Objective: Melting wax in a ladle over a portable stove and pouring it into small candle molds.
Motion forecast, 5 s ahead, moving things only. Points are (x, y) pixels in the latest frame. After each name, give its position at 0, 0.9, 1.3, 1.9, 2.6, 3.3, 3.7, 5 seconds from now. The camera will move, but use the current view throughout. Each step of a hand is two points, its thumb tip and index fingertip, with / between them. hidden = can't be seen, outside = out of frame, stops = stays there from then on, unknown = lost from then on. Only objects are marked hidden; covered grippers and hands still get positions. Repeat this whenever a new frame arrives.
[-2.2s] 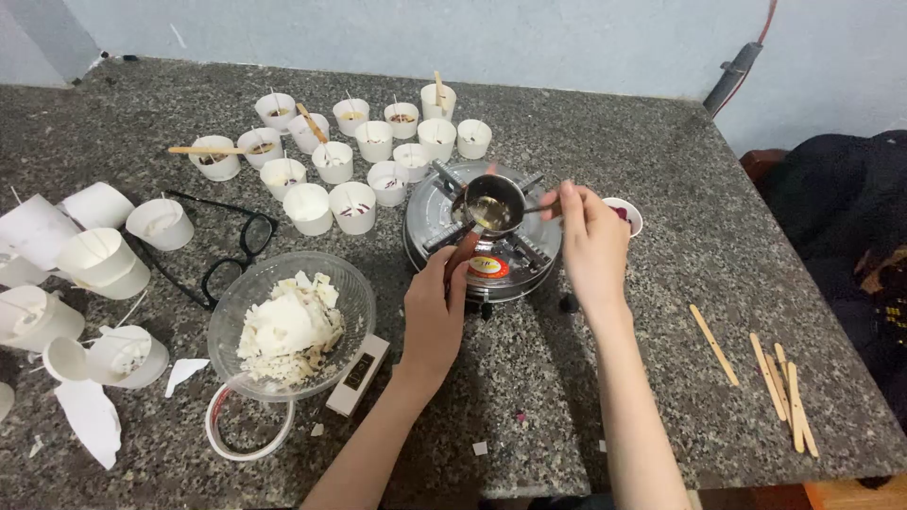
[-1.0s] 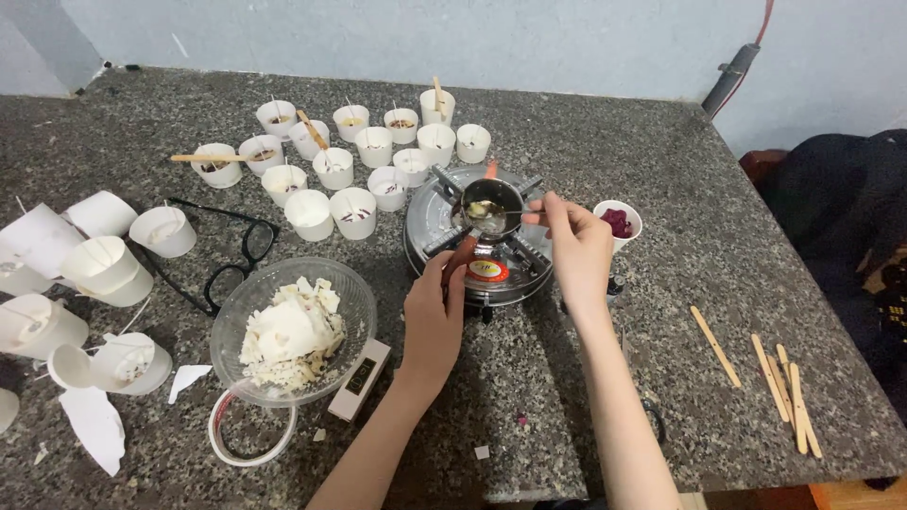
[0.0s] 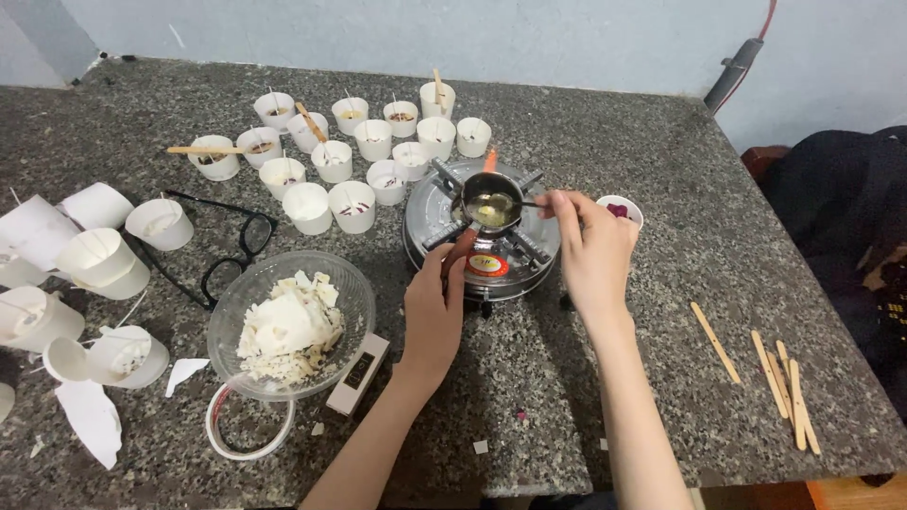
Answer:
left hand: (456, 261)/(461, 249) (448, 254)/(452, 247) stops
right hand: (557, 192)/(536, 204) (525, 217)/(538, 200) (480, 321)/(502, 321) (480, 317)/(501, 318) (474, 315)/(516, 317) (479, 318)/(510, 329) (524, 298)/(523, 323) (553, 187)/(534, 178)

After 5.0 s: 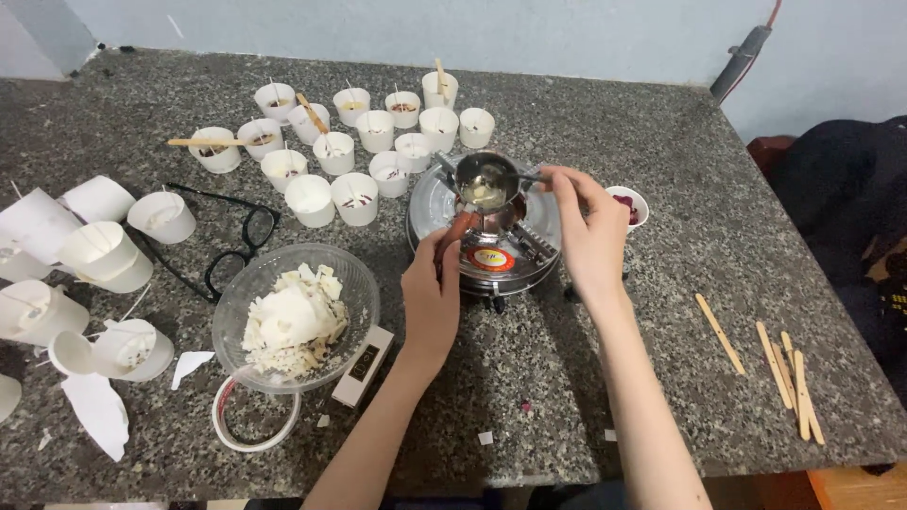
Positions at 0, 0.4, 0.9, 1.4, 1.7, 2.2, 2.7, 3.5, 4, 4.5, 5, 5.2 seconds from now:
metal spoon: (522, 177) (520, 190) (530, 176) (522, 184) (522, 187) (522, 188) (529, 190) (529, 199) (531, 181) (514, 202) stops
right hand: (559, 176)/(541, 167) (554, 180)/(531, 179) (576, 173)/(550, 169) (552, 175)/(532, 182) (547, 179)/(530, 183) (546, 180)/(531, 186) (554, 180)/(540, 185) (561, 181)/(540, 193) (557, 167)/(536, 172) (539, 183)/(534, 184) (608, 285)/(646, 267) (607, 283)/(627, 278)

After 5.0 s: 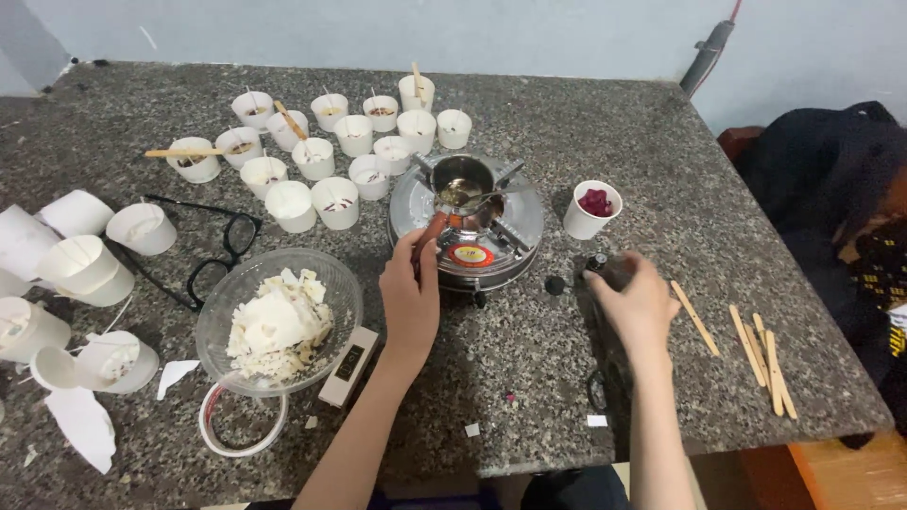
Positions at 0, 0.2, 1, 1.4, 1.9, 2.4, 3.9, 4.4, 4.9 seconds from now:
small metal ladle with wooden handle: (459, 188) (457, 184) (465, 192) (464, 194) (466, 193) (466, 190) (535, 315) (538, 307) (540, 304)
small dark fragrance bottle: (594, 265) (595, 261) (562, 152) (495, 157) (500, 163) (600, 247) (598, 261) stops
left hand: (428, 243)/(430, 234) (425, 243)/(429, 233) (430, 244)/(433, 236) (432, 244)/(436, 239) (431, 246)/(439, 241) (431, 243)/(434, 236) (504, 372)/(509, 359) (521, 379)/(504, 348) (518, 385)/(496, 350)
right hand: (587, 276)/(623, 258) (586, 275)/(606, 269) (573, 148)/(572, 142) (480, 165)/(503, 144) (494, 177)/(510, 158) (582, 258)/(602, 254) (617, 338)/(631, 330) (612, 365)/(623, 378) (636, 356)/(642, 364)

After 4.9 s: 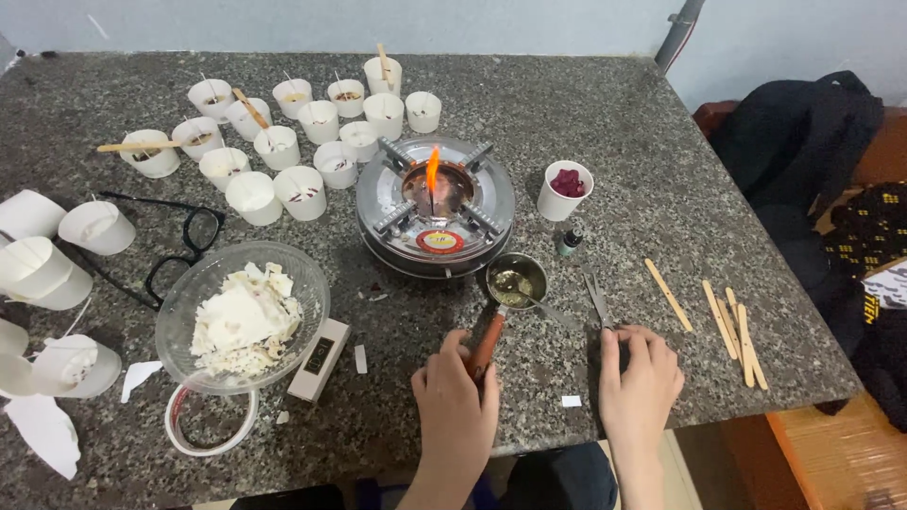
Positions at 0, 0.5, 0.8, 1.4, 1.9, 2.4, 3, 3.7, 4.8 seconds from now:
white paper cup with wick: (98, 228) (98, 228) (98, 228) (98, 228) (98, 221) (200, 207) (445, 361) stops
wooden craft stick: (669, 295) (669, 295) (669, 295) (669, 295) (669, 295) (669, 295) (669, 295) (664, 294) (467, 349)
left hand: (492, 370)/(469, 337) (490, 380)/(471, 358) (515, 391)/(475, 378) (181, 282)/(205, 283) (104, 228)/(91, 223) (197, 247)/(199, 232) (411, 381)/(422, 398) (464, 380)/(459, 359) (462, 364)/(469, 354)
right hand: (608, 336)/(615, 344) (605, 339)/(612, 346) (605, 339)/(612, 345) (606, 341)/(613, 346) (599, 343)/(605, 348) (605, 343)/(609, 348) (615, 344)/(614, 340) (674, 311)/(685, 314) (486, 375)/(480, 379)

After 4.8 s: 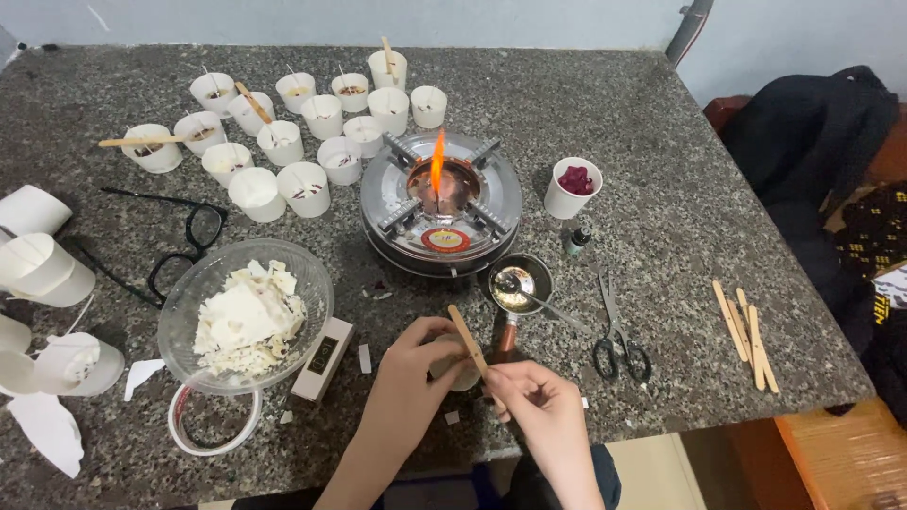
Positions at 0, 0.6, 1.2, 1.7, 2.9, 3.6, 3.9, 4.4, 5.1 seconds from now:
small metal ladle with wooden handle: (517, 293) (517, 293) (517, 293) (520, 292) (515, 328) (503, 326) (500, 329) stops
metal spoon: (548, 306) (548, 306) (548, 306) (548, 306) (548, 313) (481, 308) (466, 304) (457, 304) (451, 306)
left hand: (467, 364)/(474, 353) (451, 406)/(420, 315) (446, 399)/(408, 319) (500, 361)/(493, 339) (574, 319)/(564, 317) (468, 297)/(470, 298) (452, 297)/(452, 300) (444, 299)/(441, 300) (438, 298)/(437, 298)
right hand: (491, 375)/(485, 380) (477, 377)/(481, 386) (509, 359)/(513, 370) (502, 353)/(495, 367) (541, 391)/(524, 382) (532, 404)/(528, 378) (528, 411)/(526, 384) (524, 414)/(521, 387) (521, 414)/(518, 387)

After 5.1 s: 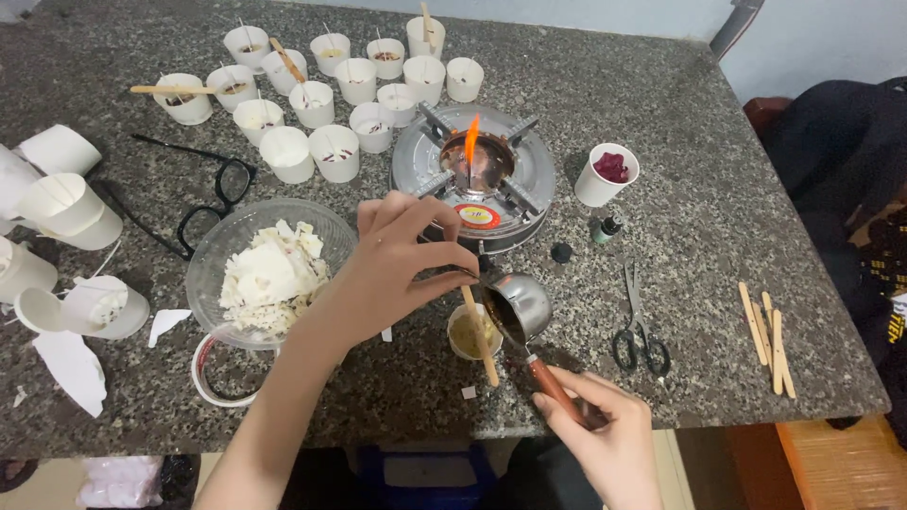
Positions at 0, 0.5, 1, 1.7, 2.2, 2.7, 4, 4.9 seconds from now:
small metal ladle with wooden handle: (519, 310) (518, 310) (517, 310) (521, 308) (556, 298) (562, 282) stops
metal spoon: (482, 285) (478, 286) (474, 285) (499, 295) (558, 318) (561, 301) (554, 306) (554, 306)
left hand: (471, 275)/(471, 276) (465, 276)/(465, 276) (458, 280)/(459, 275) (490, 285)/(478, 283) (530, 307)/(518, 337) (525, 313)/(538, 323) (436, 333)/(437, 324) (438, 335)/(440, 324)
right hand: (539, 400)/(538, 372) (538, 402)/(537, 373) (539, 403)/(536, 374) (545, 386)/(542, 366) (572, 362)/(551, 372) (571, 339)/(556, 369) (646, 166)/(640, 163) (617, 158)/(629, 154)

